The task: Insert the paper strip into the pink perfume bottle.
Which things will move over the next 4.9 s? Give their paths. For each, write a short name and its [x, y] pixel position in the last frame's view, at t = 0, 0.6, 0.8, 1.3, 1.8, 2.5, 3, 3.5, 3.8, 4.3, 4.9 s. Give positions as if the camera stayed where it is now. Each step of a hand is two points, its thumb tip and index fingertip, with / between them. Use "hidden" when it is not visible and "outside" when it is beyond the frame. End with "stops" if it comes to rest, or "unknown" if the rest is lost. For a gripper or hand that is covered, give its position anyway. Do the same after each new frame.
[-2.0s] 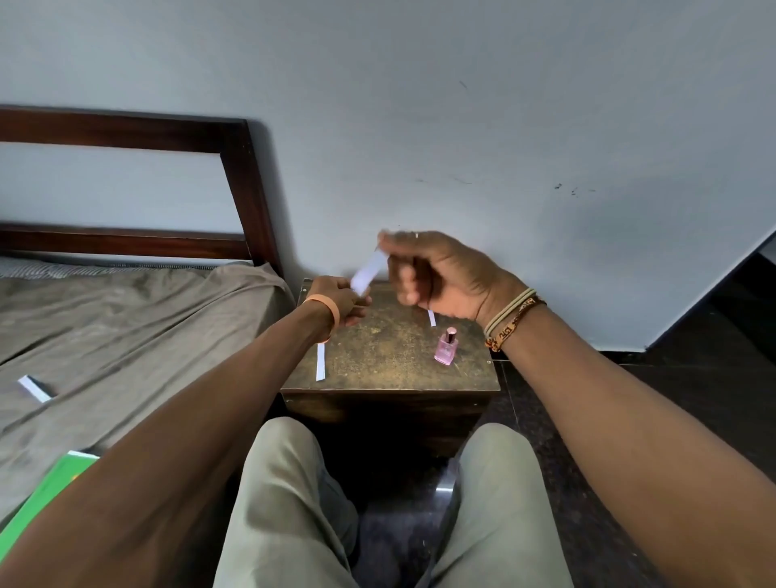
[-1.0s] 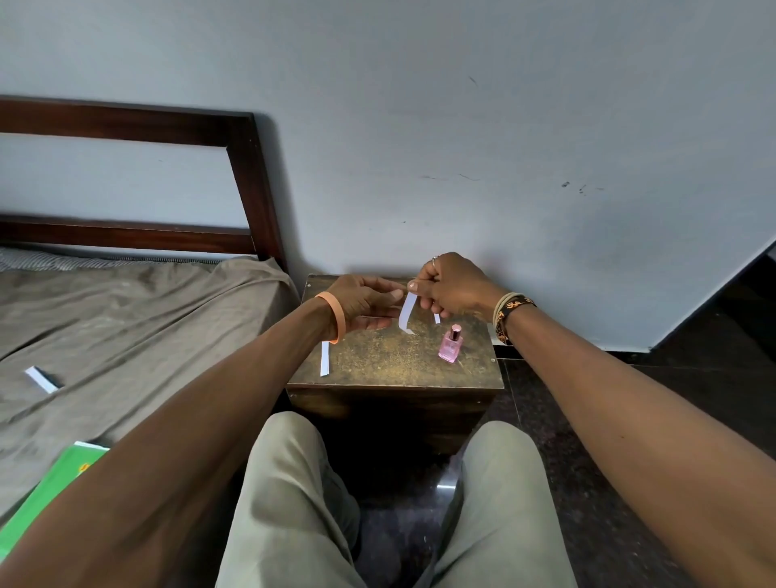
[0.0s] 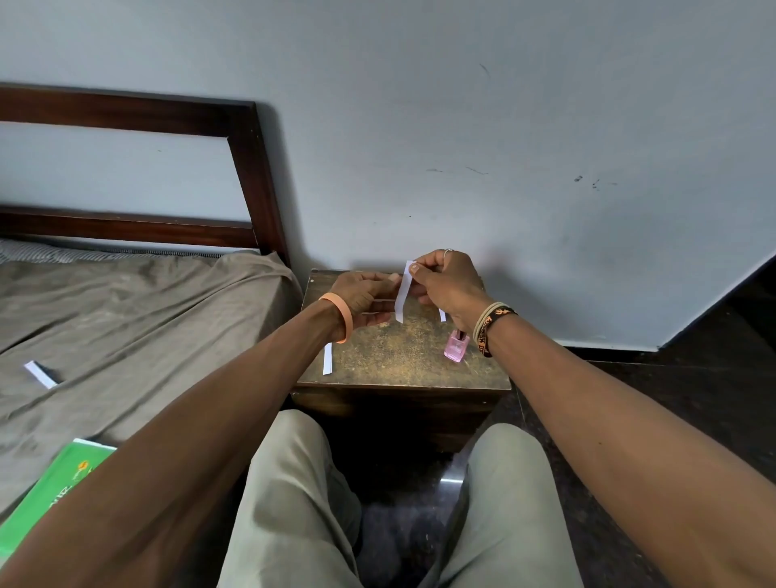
single white paper strip: [404, 291] [378, 290] [370, 294] [350, 313] [355, 306] [352, 304] stops
left hand: [400, 280]/[403, 283] [371, 283]/[372, 280] [363, 288]/[365, 284] [346, 305]/[347, 305] [349, 299]/[352, 293] [352, 293]/[352, 289] [349, 291]/[350, 288] [345, 291]/[350, 289] [340, 288]/[343, 283] [335, 305]/[339, 301] [442, 336]/[430, 315]
right hand: [414, 266]/[412, 268] [383, 275]/[384, 277] [374, 280]/[374, 283] [353, 300]/[354, 303] [357, 291]/[357, 292] [353, 289]/[355, 290] [355, 287]/[354, 287] [359, 289]/[360, 287] [371, 289]/[369, 288] [356, 328]/[355, 328] [455, 311]/[452, 301]

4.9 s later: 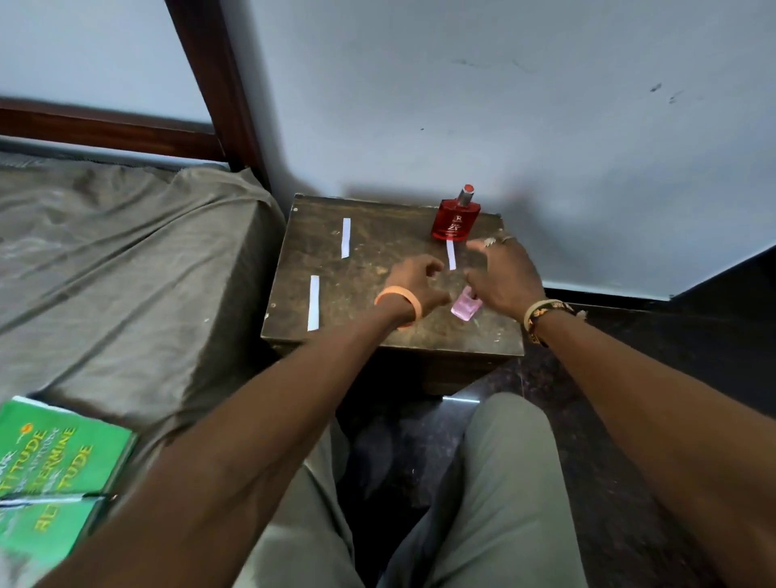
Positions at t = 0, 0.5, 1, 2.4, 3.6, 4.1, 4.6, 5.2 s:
left hand: [453, 299]/[440, 270] [477, 310]/[470, 301] [471, 312]/[464, 305] [471, 314]/[466, 308] [473, 313]/[475, 297] [471, 313]/[469, 303] stops
right hand: [472, 268]/[469, 254] [475, 294]/[469, 291] [464, 288]/[468, 276] [459, 279]/[476, 291] [456, 284]/[475, 287] [458, 281]/[479, 288] stops

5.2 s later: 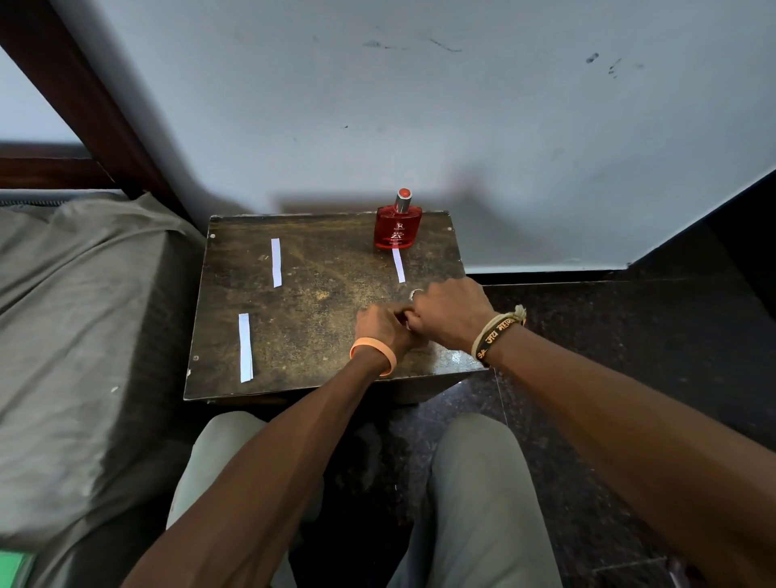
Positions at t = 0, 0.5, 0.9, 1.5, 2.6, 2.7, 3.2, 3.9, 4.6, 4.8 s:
pink perfume bottle: [409, 325] [409, 325] [411, 324] [411, 324] [413, 324] [416, 320] [398, 334] [274, 236] [268, 227] [268, 229]
left hand: [426, 335]/[419, 327] [428, 333]/[419, 327] [427, 335]/[423, 323] [426, 333]/[417, 326] [427, 330]/[422, 321] [427, 332]/[423, 318] [410, 348]/[400, 322] [264, 239]/[269, 223] [261, 227]/[260, 215] [261, 231]/[261, 218]
right hand: [403, 299]/[427, 308] [404, 301]/[425, 308] [403, 304]/[428, 311] [399, 305]/[425, 304] [401, 310]/[424, 302] [405, 307]/[427, 304] [391, 335]/[402, 337] [270, 233]/[277, 226] [271, 226]/[267, 215] [276, 228]/[268, 219]

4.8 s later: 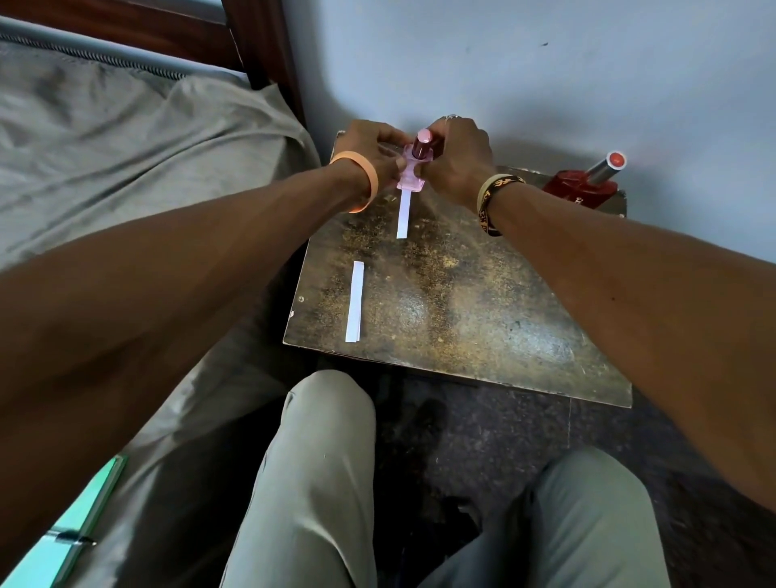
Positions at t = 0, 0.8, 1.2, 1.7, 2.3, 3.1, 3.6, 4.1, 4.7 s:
stack of white paper strips: [355, 302] [355, 302] [355, 302] [355, 302] [357, 300] [354, 305] [357, 303] [408, 289] [622, 324]
left hand: [404, 165]/[406, 148] [372, 179]/[380, 158] [354, 195]/[363, 185] [340, 285]/[351, 278] [348, 292]/[348, 277] [354, 301]/[353, 288] [368, 290]/[359, 285] [413, 274]/[406, 258] [609, 325]/[622, 302]
right hand: [424, 167]/[420, 152] [456, 169]/[466, 133] [451, 204]/[445, 185] [389, 299]/[377, 297] [372, 300]/[366, 283] [370, 301]/[363, 282] [363, 297]/[361, 277] [416, 282]/[419, 269] [629, 324]/[632, 307]

